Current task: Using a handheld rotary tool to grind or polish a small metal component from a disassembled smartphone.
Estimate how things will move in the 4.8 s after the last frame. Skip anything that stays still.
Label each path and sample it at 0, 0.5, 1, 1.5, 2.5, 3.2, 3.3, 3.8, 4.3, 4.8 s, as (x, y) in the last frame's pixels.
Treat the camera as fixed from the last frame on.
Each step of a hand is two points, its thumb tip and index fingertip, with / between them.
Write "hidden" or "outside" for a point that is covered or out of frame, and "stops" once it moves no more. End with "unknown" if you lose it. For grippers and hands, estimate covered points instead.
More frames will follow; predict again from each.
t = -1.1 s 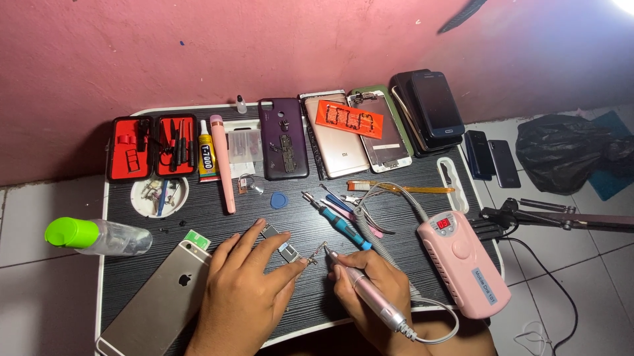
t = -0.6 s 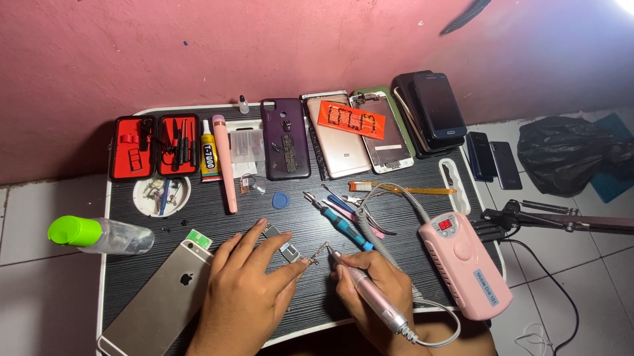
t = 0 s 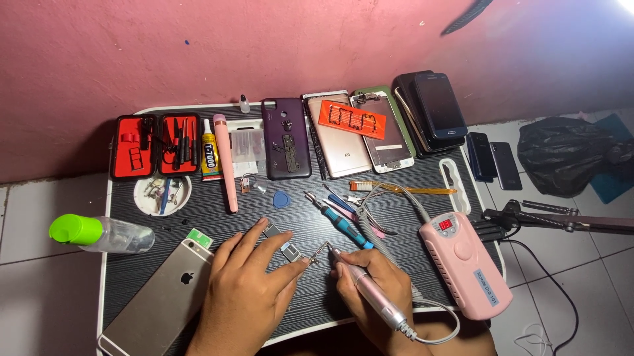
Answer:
right hand: (339, 269)/(343, 260) (338, 272)/(344, 263) (337, 272)/(343, 261) (337, 271)/(343, 263) (335, 274)/(343, 265) (333, 277)/(337, 268) (333, 277)/(340, 269) (331, 282)/(335, 274) (330, 278)/(335, 267) (331, 286)/(335, 276)

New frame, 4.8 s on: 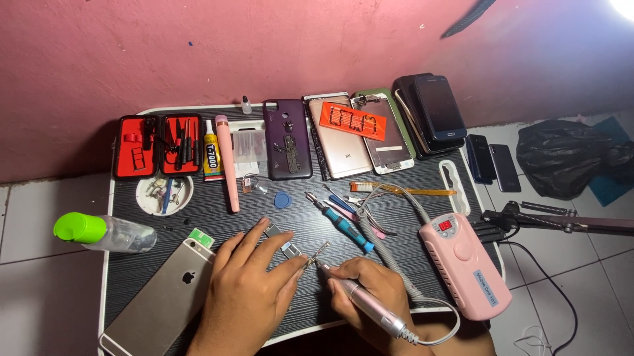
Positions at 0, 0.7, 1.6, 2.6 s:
left hand: (296, 271)/(305, 259) (295, 272)/(306, 260) (296, 271)/(305, 256) (300, 273)/(301, 237)

